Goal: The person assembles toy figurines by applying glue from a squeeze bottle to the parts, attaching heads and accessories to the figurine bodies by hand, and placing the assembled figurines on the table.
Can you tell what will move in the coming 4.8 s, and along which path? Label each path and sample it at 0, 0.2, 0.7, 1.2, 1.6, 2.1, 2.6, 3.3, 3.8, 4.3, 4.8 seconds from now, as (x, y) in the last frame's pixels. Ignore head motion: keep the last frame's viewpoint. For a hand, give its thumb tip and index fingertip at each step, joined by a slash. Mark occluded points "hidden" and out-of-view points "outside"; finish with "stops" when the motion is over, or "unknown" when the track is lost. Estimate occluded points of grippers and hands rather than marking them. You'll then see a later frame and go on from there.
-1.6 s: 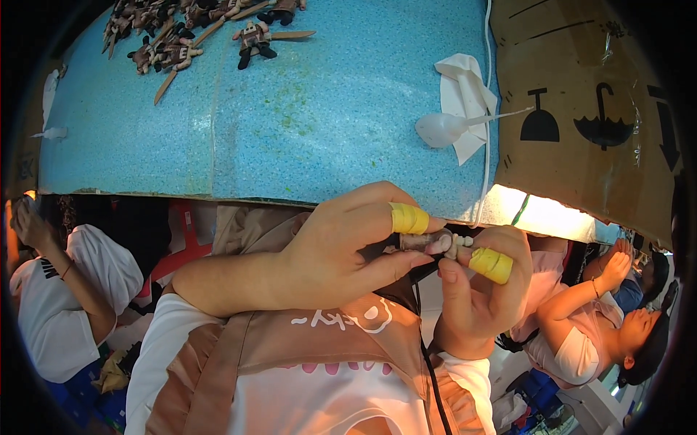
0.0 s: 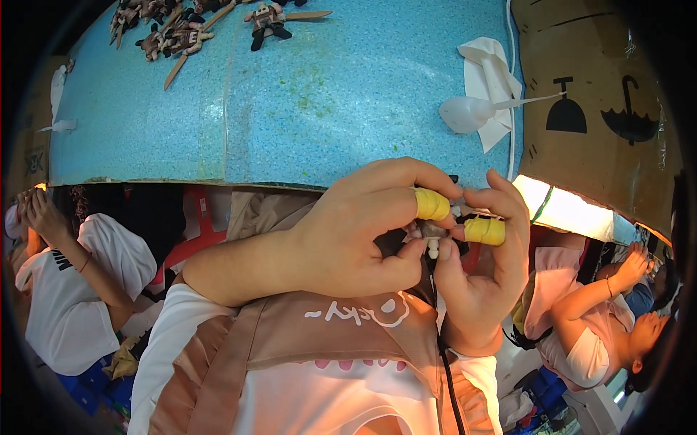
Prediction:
brown toy figurine with sword: (432, 231) (439, 220) (455, 225) (454, 230) (453, 232) (451, 231) (452, 230) (452, 220) (452, 228) (433, 218) (426, 234)
left hand: (412, 242)/(445, 220) (426, 233)/(450, 200) (438, 264)/(453, 188) (431, 288)/(458, 201) (431, 292)/(459, 205) (428, 285)/(450, 195) (427, 289)/(451, 191) (437, 278)/(455, 179) (431, 282)/(452, 187) (443, 231)/(460, 172) (421, 261)/(461, 202)
right hand: (444, 241)/(467, 227) (439, 245)/(471, 227) (418, 257)/(470, 196) (420, 282)/(473, 202) (431, 294)/(475, 205) (438, 295)/(471, 201) (435, 294)/(472, 200) (442, 280)/(469, 184) (443, 286)/(467, 194) (423, 240)/(463, 210) (427, 251)/(447, 228)

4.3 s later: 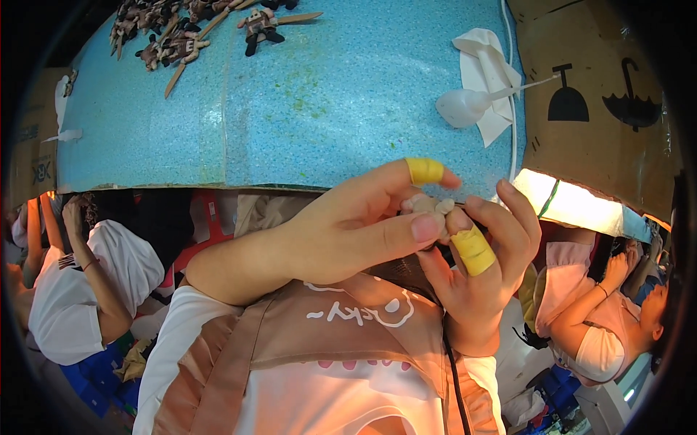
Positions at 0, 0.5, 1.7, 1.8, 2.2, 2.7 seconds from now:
brown toy figurine with sword: (429, 212) (422, 229) outside stops
brown toy figurine with sword: (260, 26) (260, 26) (291, 46) (330, 66) (427, 158) (427, 174)
translucent glue squeeze bottle: (463, 107) (463, 107) (497, 138) (518, 174) (510, 312) (490, 326)
left hand: (436, 225)/(457, 165) (417, 256)/(459, 195) (298, 61)/(287, 35) (340, 91)/(338, 57) (431, 193)/(446, 132) (424, 210)/(444, 162)
right hand: (423, 236)/(461, 203) (427, 247)/(445, 222) (470, 154)/(489, 127) (513, 192)/(515, 143) (492, 342)/(531, 290) (486, 340)/(509, 321)

